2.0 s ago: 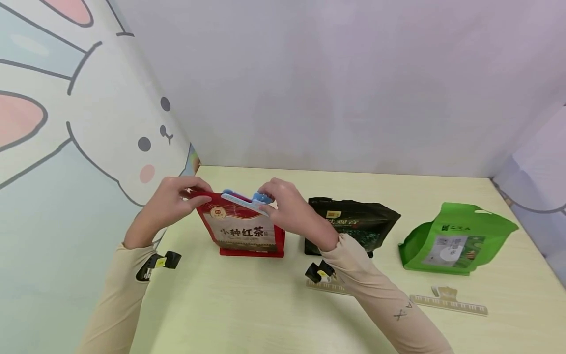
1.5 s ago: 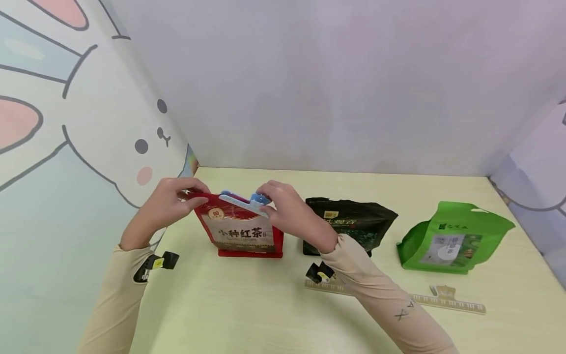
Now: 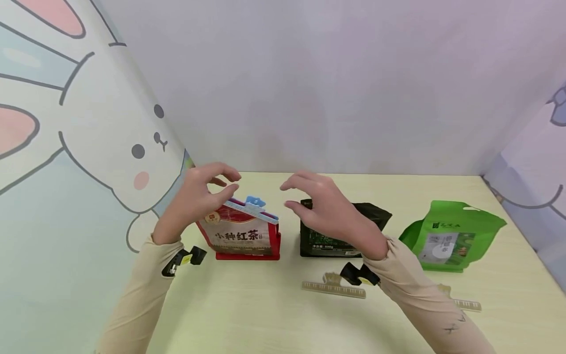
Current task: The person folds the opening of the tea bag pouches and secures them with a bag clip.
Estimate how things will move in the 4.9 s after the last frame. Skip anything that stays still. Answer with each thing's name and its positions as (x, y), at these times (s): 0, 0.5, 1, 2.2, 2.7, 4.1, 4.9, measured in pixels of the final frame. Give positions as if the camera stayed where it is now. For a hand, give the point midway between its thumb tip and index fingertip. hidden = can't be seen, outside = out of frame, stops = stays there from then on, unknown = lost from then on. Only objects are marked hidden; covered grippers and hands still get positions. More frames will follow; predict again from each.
dark green tea pouch: (329, 239) (329, 239) (329, 239) (329, 239) (329, 239) (343, 227) (345, 229)
left hand: (236, 183) (256, 184) (275, 186) (312, 194) (323, 198) (343, 204) (361, 209)
right hand: (283, 200) (305, 198) (324, 198) (357, 205) (363, 209) (378, 218) (378, 222)

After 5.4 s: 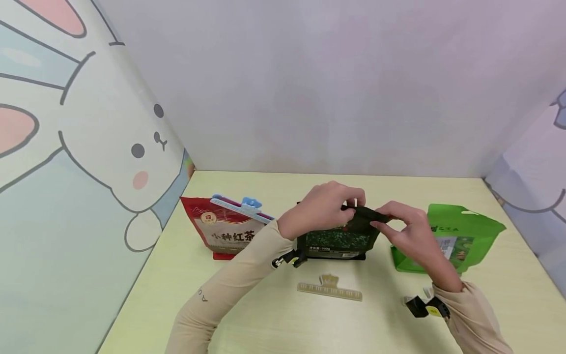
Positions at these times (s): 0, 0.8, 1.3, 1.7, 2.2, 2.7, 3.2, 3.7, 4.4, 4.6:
left hand: (358, 212) (357, 210) (356, 213) (367, 220) (363, 222) (360, 222) (361, 221) (358, 219) stops

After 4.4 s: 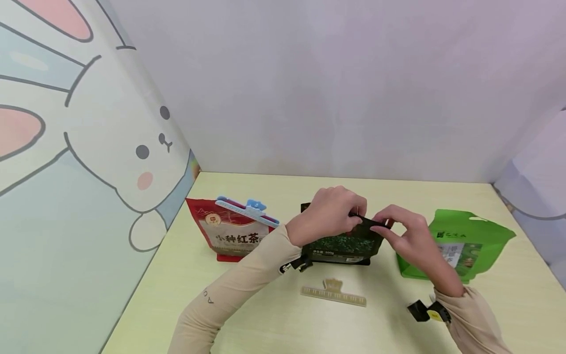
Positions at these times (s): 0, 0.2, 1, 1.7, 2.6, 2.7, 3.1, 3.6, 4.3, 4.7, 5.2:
right hand: (376, 230) (375, 230) (369, 227) (375, 229) (380, 231) (381, 231) (381, 231) (387, 232) (394, 244) (389, 250) (374, 260)

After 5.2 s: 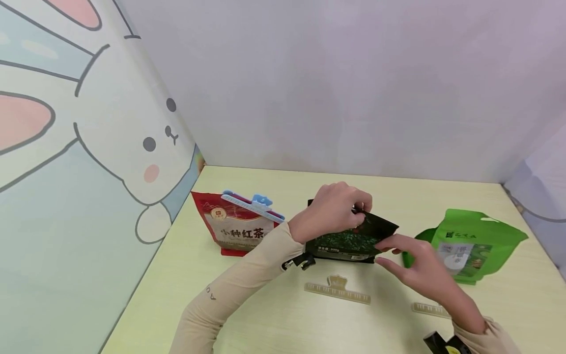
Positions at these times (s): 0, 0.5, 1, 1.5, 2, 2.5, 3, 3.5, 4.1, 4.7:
right hand: (380, 259) (370, 263) (362, 266) (353, 269) (344, 271) (332, 282) (331, 284) (331, 286) (337, 288) (344, 289)

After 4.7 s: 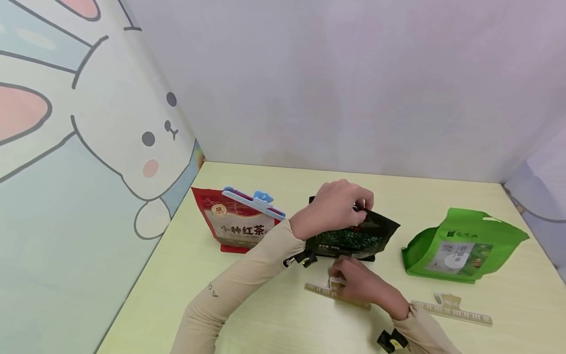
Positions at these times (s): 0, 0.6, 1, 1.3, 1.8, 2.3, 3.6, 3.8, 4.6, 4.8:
translucent beige bag clip: (337, 292) (339, 295) (342, 294) (340, 290) (341, 284) (348, 276) (359, 267) (362, 265) (370, 259) (372, 257)
right hand: (344, 288) (342, 293) (343, 296) (343, 294) (346, 290) (352, 284) (364, 275) (367, 274) (376, 266) (379, 265)

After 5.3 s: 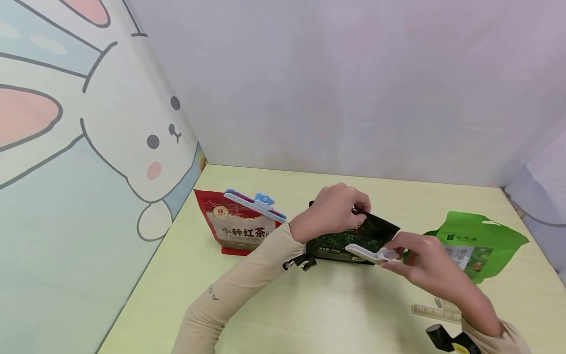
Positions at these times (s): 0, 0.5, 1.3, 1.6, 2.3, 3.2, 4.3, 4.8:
translucent beige bag clip: (378, 256) (384, 250) (395, 241) (399, 234) (401, 223) (398, 222) (389, 220) (389, 220)
left hand: (366, 217) (366, 217) (366, 218) (365, 218) (364, 219) (364, 219) (364, 215) (353, 216)
right hand: (386, 263) (396, 261) (409, 254) (414, 247) (418, 234) (415, 232) (401, 226) (402, 226)

